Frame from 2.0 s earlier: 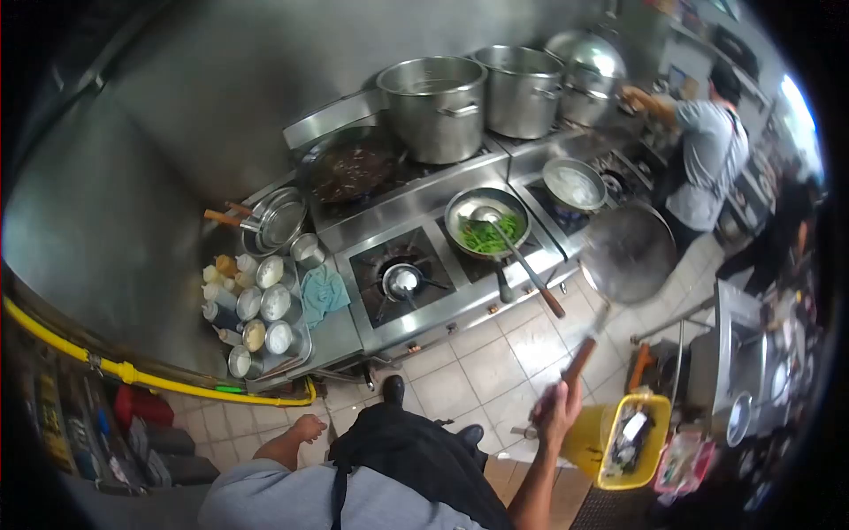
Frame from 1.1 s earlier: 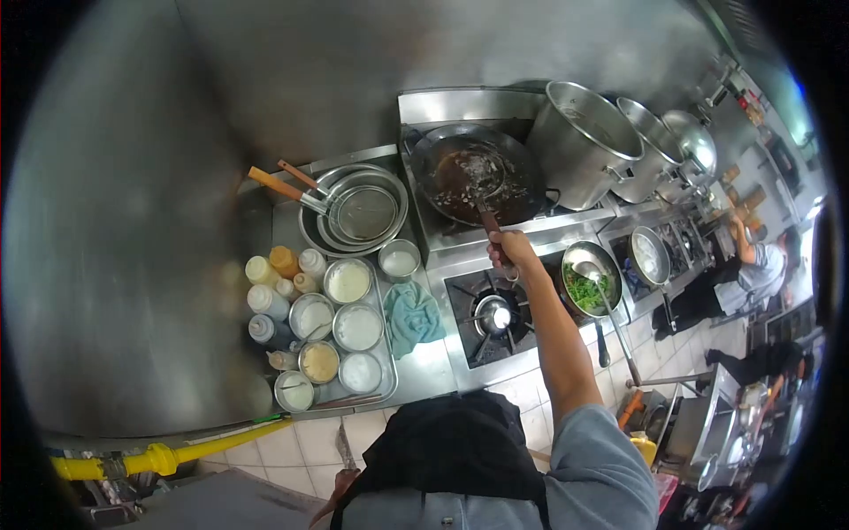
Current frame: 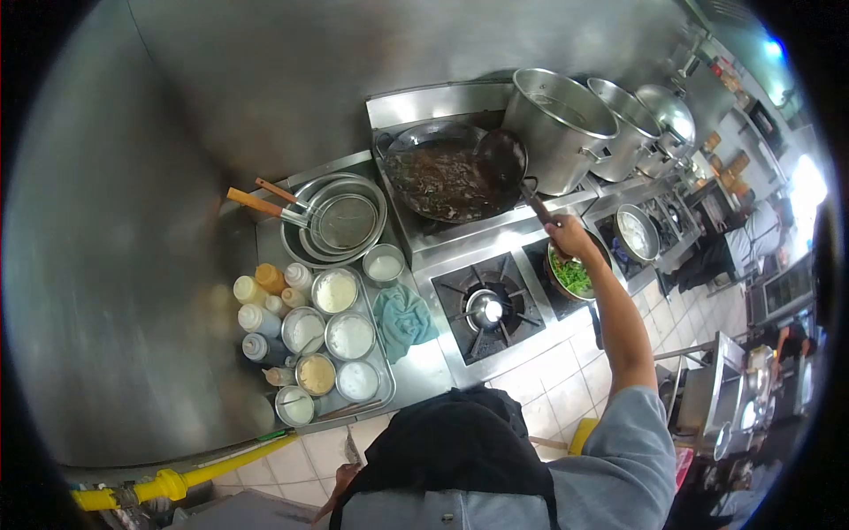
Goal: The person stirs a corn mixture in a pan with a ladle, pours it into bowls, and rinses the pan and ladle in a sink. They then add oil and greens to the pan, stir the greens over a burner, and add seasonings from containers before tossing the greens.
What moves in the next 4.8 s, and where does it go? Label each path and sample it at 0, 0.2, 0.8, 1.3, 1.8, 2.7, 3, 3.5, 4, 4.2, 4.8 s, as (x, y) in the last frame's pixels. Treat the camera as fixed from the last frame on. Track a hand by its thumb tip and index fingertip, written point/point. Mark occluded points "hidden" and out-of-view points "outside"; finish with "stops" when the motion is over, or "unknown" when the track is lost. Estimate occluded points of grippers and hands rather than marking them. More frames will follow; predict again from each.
mesh skimmer with wooden handle: (501, 159) (481, 185) (446, 180) (582, 187) (717, 448) (610, 269) (372, 213) (391, 221) stops
long metal ladle: (605, 301) (605, 301) (605, 301) (605, 301) (605, 301) (605, 301) (605, 301) (598, 293) (628, 312) (606, 302) (627, 308)
left hand: (365, 464)/(362, 465) (362, 462)/(359, 466) (370, 448)/(368, 448) (403, 425)/(401, 425) (447, 444)/(445, 445) (588, 399)/(584, 392) (400, 304)/(395, 316) (390, 342)/(407, 328) (602, 313)/(598, 321) (604, 319)/(599, 329) (597, 317)/(594, 329)
right hand: (547, 223)/(550, 226) (531, 239)/(535, 247) (482, 245)/(482, 257) (596, 295)/(585, 300) (671, 482)/(681, 478) (571, 410)/(570, 397) (553, 388)/(551, 379) (620, 336)/(623, 319) (652, 345)/(650, 323) (636, 340)/(634, 320) (650, 342)/(646, 326)

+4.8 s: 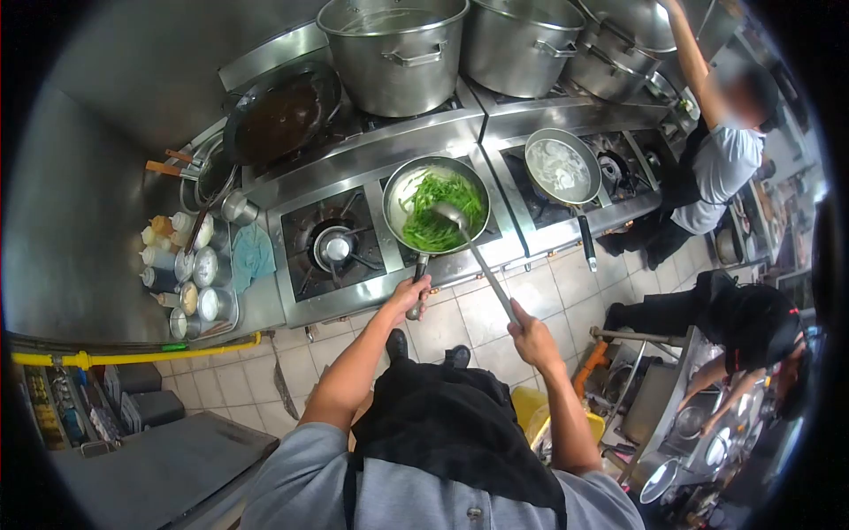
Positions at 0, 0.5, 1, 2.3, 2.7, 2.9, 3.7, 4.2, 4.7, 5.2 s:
long metal ladle: (483, 264) (490, 275) (517, 268) (483, 257) (476, 244) (465, 265) (486, 294) (500, 281) (508, 263) (486, 270)
frying pan with greens: (436, 204) (438, 205) (447, 216) (442, 205) (438, 202) (438, 202) (434, 238) (447, 201) (437, 218) (437, 206)
left hand: (429, 270)/(428, 284) (449, 291)/(445, 295) (464, 307)/(460, 308) (450, 282)/(446, 290) (440, 277)/(434, 282) (438, 278)/(432, 282) (447, 329)/(442, 327) (453, 305)/(447, 305) (454, 319)/(448, 319) (437, 276)/(435, 288)
right hand: (504, 322)/(507, 296) (546, 336)/(539, 303) (554, 326)/(551, 291) (506, 318)/(510, 286) (494, 309)/(500, 278) (490, 321)/(494, 289) (540, 348)/(534, 321) (545, 346)/(542, 315) (552, 346)/(553, 312) (516, 326)/(515, 293)

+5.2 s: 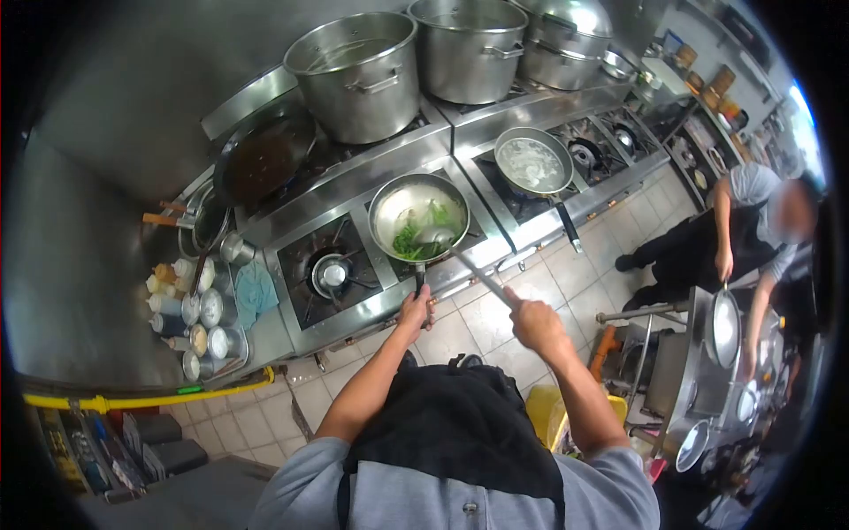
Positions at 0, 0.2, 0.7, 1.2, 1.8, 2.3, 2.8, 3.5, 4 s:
long metal ladle: (472, 268) (436, 246) (433, 254) (454, 264) (462, 251) (484, 266) (485, 276) (468, 274) (465, 258)
left hand: (428, 283)/(428, 294) (427, 279)/(429, 292) (427, 281)/(428, 293) (426, 282)/(427, 292) (433, 288)/(429, 297) (447, 317)/(442, 320) (444, 317)/(442, 318) (437, 292)/(431, 293) (439, 292)/(430, 291)
right hand: (508, 314)/(502, 283) (471, 299)/(469, 272) (469, 309)/(465, 281) (493, 312)/(488, 280) (504, 301)/(497, 272) (538, 323)/(527, 293) (539, 331)/(530, 301) (505, 319)/(497, 289) (504, 305)/(496, 274)

